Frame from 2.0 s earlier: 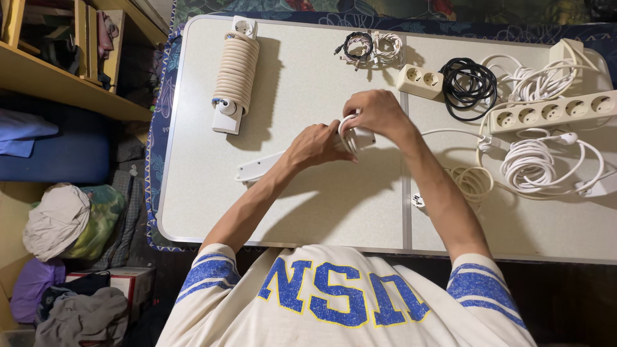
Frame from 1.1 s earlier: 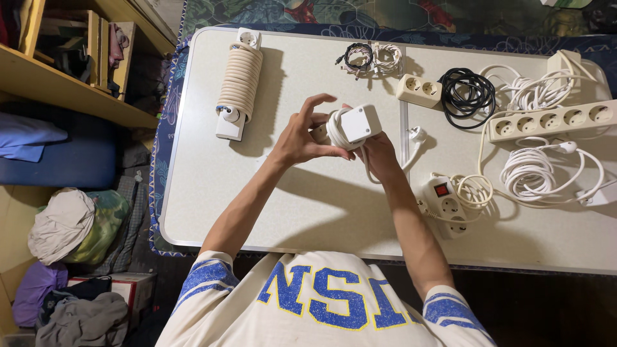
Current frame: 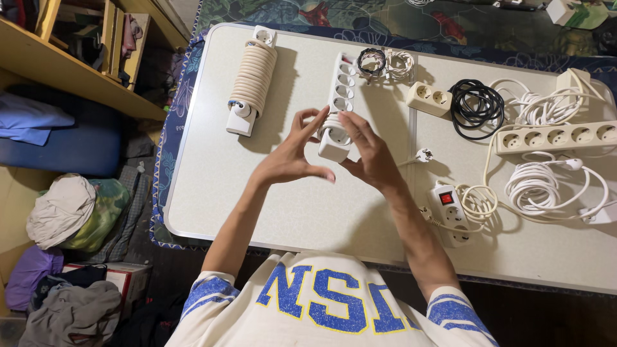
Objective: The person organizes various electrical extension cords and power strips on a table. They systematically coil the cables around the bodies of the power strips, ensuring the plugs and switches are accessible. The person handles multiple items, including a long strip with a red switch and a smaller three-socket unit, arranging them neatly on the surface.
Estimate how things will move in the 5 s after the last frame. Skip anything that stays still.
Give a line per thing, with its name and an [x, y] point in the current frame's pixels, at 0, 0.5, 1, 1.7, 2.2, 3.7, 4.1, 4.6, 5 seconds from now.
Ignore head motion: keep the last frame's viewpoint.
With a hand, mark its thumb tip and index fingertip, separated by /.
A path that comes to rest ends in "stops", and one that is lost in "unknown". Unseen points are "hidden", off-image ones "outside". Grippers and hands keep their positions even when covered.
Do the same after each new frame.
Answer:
long white power strip with red switch: [340, 104] [330, 112] [331, 110] [328, 110] [322, 105] [324, 113] [330, 119] stops
left hand: [332, 182]/[329, 108] [330, 170]/[316, 128] [331, 168]/[314, 128] [327, 165]/[312, 130] [309, 152]/[301, 126] [298, 149]/[292, 130] [298, 149]/[298, 135] [290, 135]/[295, 132] [283, 124]/[292, 128]
right hand: [334, 159]/[341, 116] [331, 170]/[332, 130] [346, 139]/[342, 127] [314, 176]/[338, 129] [311, 163]/[330, 123] [305, 155]/[298, 140] [306, 149]/[298, 140] [303, 152]/[299, 138] [295, 153]/[295, 133]

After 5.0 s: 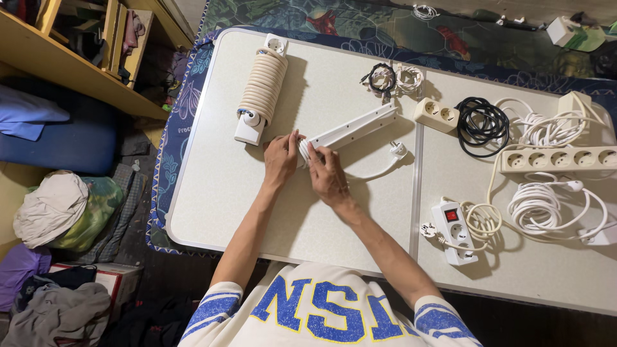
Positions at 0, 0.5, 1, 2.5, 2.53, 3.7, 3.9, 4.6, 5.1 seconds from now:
long white power strip with red switch: [344, 133] [341, 127] [343, 134] [339, 165] [338, 164] [335, 140] [332, 139] [354, 150] [363, 148]
left hand: [295, 133]/[303, 137] [290, 121]/[296, 133] [308, 145]/[308, 139] [342, 214]/[358, 131] [342, 213]/[355, 130] [313, 156]/[301, 136] [305, 148]/[302, 134] [306, 139]/[317, 146] [324, 144]/[328, 131]
right hand: [305, 162]/[306, 142] [292, 166]/[308, 141] [297, 175]/[312, 148] [338, 191]/[366, 92] [336, 191]/[364, 91] [320, 164]/[316, 141] [318, 167]/[318, 142] [305, 173]/[321, 141] [319, 163]/[328, 134]

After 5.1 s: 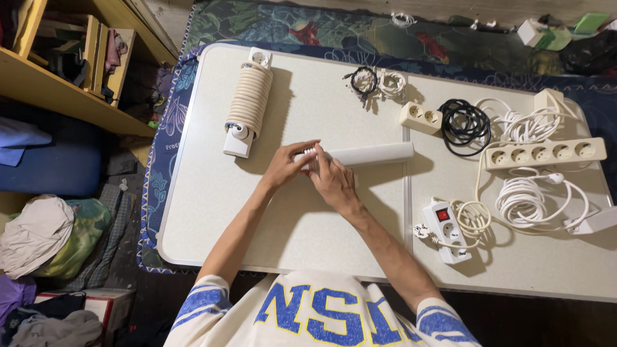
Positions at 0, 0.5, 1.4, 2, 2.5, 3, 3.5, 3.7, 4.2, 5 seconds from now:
long white power strip with red switch: [354, 156] [358, 154] [354, 152] [350, 154] [349, 150] [349, 152] [331, 158] [331, 160] [356, 168] [304, 180]
left hand: [315, 154]/[318, 141] [311, 146]/[314, 147] [309, 140]/[310, 152] [291, 138]/[311, 148] [287, 132]/[309, 146] [287, 131]/[303, 146] [300, 138]/[318, 142] [306, 156]/[319, 121] [363, 181]/[357, 116] [335, 147]/[323, 120]
right hand: [311, 173]/[319, 144] [311, 172]/[322, 146] [306, 172]/[321, 148] [302, 178]/[315, 150] [296, 186]/[314, 148] [312, 169]/[311, 144] [303, 192]/[319, 142] [322, 189]/[335, 137] [396, 171]/[367, 136] [348, 148]/[351, 137]

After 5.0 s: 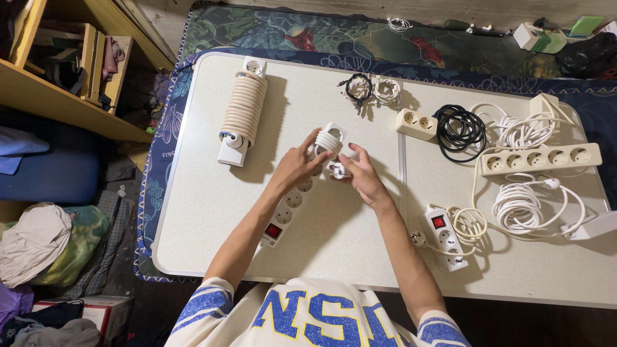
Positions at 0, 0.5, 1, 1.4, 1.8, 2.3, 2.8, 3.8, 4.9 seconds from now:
long white power strip with red switch: [301, 188] [301, 184] [300, 182] [296, 169] [288, 147] [271, 128] stops
left hand: [330, 155]/[319, 128] [320, 146]/[302, 121] [317, 155]/[302, 122] [308, 146]/[299, 112] [296, 137]/[277, 103] [278, 123]/[264, 94] [280, 113]/[260, 90] [308, 107]/[300, 90] [366, 148]/[368, 149]
right hand: [344, 156]/[347, 145] [325, 155]/[329, 144] [321, 153]/[327, 142] [314, 151]/[323, 135] [304, 141]/[318, 123] [289, 126]/[300, 110] [291, 117]/[295, 96] [319, 113]/[304, 103] [395, 138]/[389, 164]

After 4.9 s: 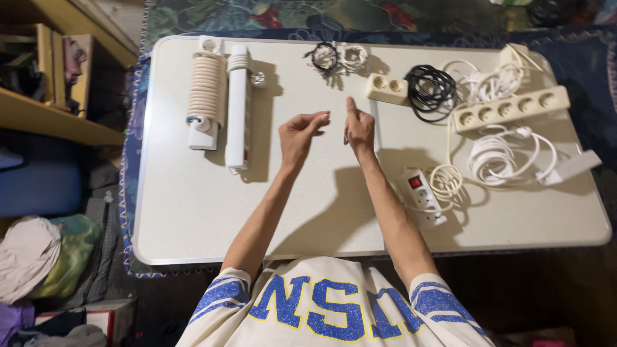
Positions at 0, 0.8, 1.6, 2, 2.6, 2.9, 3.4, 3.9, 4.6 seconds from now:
three-socket power strip with red switch and cream cord: [422, 196] [422, 196] [424, 197] [409, 173] [322, 144] [296, 149] [285, 149] stops
left hand: [320, 116]/[324, 117] [358, 135]/[371, 142] [428, 189]/[420, 166] [425, 174]/[408, 139] [324, 136]/[308, 115] [293, 137]/[273, 119] [278, 139]/[255, 121] [285, 151]/[272, 126] [311, 170]/[312, 124]
right hand: [351, 102]/[349, 130] [388, 138]/[378, 144] [493, 187]/[467, 184] [450, 174]/[451, 165] [339, 140]/[347, 119] [307, 140]/[307, 117] [299, 145]/[303, 127] [301, 167]/[305, 161] [309, 162]/[314, 120]

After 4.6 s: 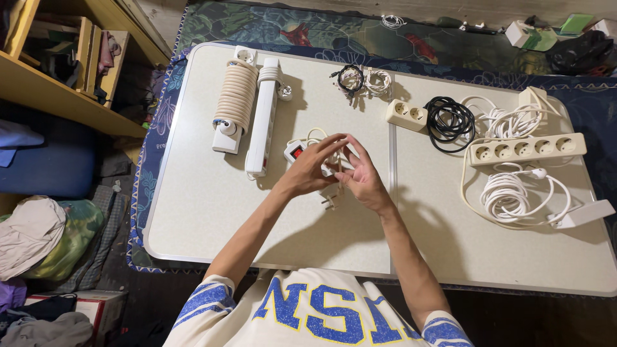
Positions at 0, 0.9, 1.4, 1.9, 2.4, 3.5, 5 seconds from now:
three-socket power strip with red switch and cream cord: [310, 164] [314, 169] [310, 171] [310, 174] [309, 177] [303, 177] [308, 174]
left hand: [339, 182]/[348, 139] [345, 159]/[357, 154] [342, 157]/[353, 149] [333, 155]/[340, 148] [337, 149]/[340, 142] [329, 155]/[335, 154] [321, 140]/[325, 127]
right hand: [339, 175]/[350, 136] [366, 169]/[366, 153] [373, 156]/[378, 154] [389, 153]/[393, 148] [401, 144]/[390, 137] [397, 162]/[390, 156] [380, 161]/[380, 157]

